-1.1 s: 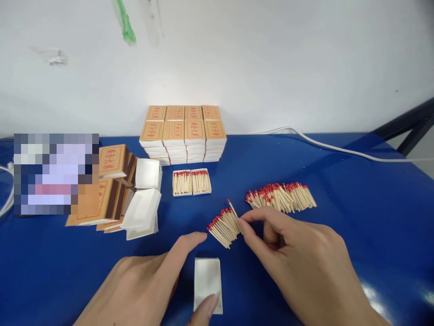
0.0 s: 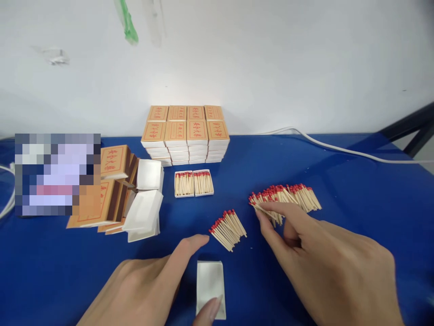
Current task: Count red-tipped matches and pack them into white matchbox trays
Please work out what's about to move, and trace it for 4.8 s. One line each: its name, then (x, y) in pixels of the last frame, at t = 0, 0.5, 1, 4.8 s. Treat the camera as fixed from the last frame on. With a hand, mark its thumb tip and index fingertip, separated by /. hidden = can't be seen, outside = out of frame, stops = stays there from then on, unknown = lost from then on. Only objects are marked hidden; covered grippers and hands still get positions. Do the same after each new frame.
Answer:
right hand: (268, 213)/(266, 209) (266, 211)/(264, 213) (258, 210)/(260, 217) unknown

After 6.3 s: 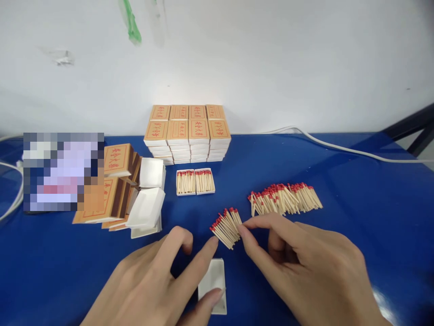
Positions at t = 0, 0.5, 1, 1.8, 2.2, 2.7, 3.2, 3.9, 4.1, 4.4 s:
red-tipped match: hidden hidden (240, 211) (245, 215) (245, 215) (244, 214) (241, 223) hidden hidden hidden
left hand: (210, 280)/(218, 241) (210, 279)/(216, 239) (210, 278)/(217, 235) (214, 285)/(218, 233) (216, 281)/(220, 231) (215, 285)/(217, 234) (214, 287)/(217, 235) (214, 283)/(215, 238) (214, 285)/(216, 238) (212, 280)/(217, 235)
right hand: (252, 222)/(252, 233) (267, 215)/(265, 222) (270, 216)/(263, 223) (265, 223)/(268, 236) (245, 225)/(248, 234) (260, 215)/(259, 226) (257, 220)/(254, 231) (265, 209)/(257, 213) (268, 211)/(259, 219) (264, 210)/(257, 217)

